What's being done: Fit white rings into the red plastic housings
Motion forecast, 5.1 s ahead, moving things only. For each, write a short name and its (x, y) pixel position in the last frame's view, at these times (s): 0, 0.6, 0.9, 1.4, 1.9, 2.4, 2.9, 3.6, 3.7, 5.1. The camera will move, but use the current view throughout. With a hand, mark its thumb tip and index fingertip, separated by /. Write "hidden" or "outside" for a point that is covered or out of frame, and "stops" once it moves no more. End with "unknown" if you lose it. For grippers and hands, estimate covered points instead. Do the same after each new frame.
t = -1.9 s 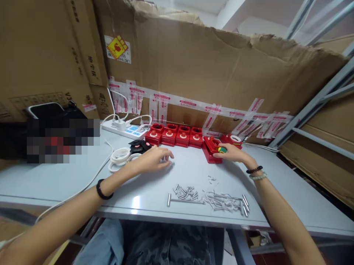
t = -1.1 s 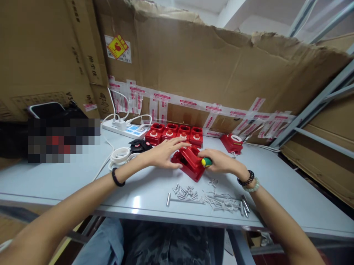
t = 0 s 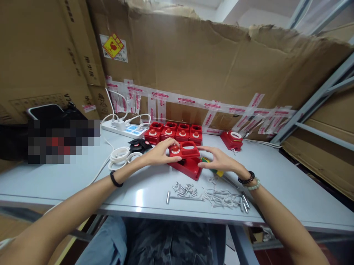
red plastic housing cover: (184, 151) (215, 141) (209, 143) (205, 144) (205, 144) (211, 146) (208, 150) (206, 152) (206, 152) (207, 156)
white plastic ring: (120, 153) (120, 153) (120, 153) (120, 153) (122, 154) (195, 145) (195, 151) (192, 151) (192, 151) (197, 148)
left hand: (181, 158)/(179, 148) (176, 145)/(176, 141) (150, 142)/(146, 139) (127, 157)/(129, 144) (124, 159)/(126, 148) (200, 160)/(205, 134) (199, 169)/(200, 139) (199, 171)/(201, 142) (199, 172)/(201, 142) (194, 162)/(209, 143)
right hand: (199, 164)/(195, 147) (215, 143)/(215, 130) (207, 147)/(211, 132) (203, 151)/(208, 134) (203, 154)/(207, 134) (208, 158)/(213, 132) (201, 168)/(208, 138) (199, 169)/(208, 138) (200, 169)/(208, 137) (209, 162)/(206, 137)

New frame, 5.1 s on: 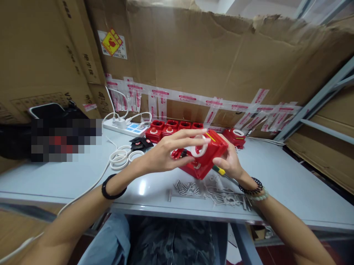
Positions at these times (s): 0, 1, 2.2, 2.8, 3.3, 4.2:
red plastic housing cover: (209, 155) (212, 157) (213, 151) (216, 151) (212, 154) (214, 155)
left hand: (196, 161)/(211, 141) (197, 163)/(206, 143) (198, 161)/(208, 140) (196, 163)/(203, 139) (198, 165)/(204, 140) (201, 168)/(205, 139)
right hand: (211, 161)/(208, 135) (215, 166)/(207, 140) (205, 170)/(215, 134) (206, 169)/(220, 134) (204, 174)/(217, 137) (203, 177)/(220, 137)

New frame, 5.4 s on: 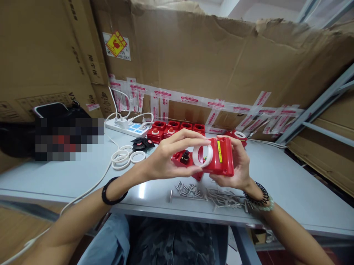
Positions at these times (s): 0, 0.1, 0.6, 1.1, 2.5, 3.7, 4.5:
red plastic housing cover: (218, 156) (219, 156) (213, 158) (211, 157) (208, 157) (212, 168) (210, 165)
left hand: (202, 169)/(212, 145) (202, 169)/(214, 146) (204, 170)/(210, 134) (202, 161)/(210, 140) (199, 160)/(207, 144) (200, 166)/(207, 159) (202, 170)/(208, 144)
right hand: (208, 178)/(221, 138) (209, 177)/(220, 138) (217, 168)/(210, 141) (213, 163)/(209, 141) (210, 160)/(207, 141) (214, 152)/(201, 155) (214, 154)/(202, 153)

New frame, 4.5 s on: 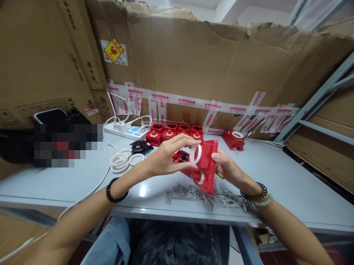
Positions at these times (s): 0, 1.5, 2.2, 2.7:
red plastic housing cover: (205, 165) (176, 131) (172, 127) (174, 131)
red base plate with black switch: (184, 162) (184, 162) (171, 169) (177, 163)
white plastic ring: (196, 154) (170, 124) (165, 121) (169, 125)
left hand: (197, 170)/(203, 144) (180, 141)/(173, 119) (176, 137)/(168, 116) (177, 141)/(171, 118)
right hand: (209, 154)/(198, 153) (203, 178)/(198, 173) (172, 165)/(171, 166) (186, 174)/(179, 150)

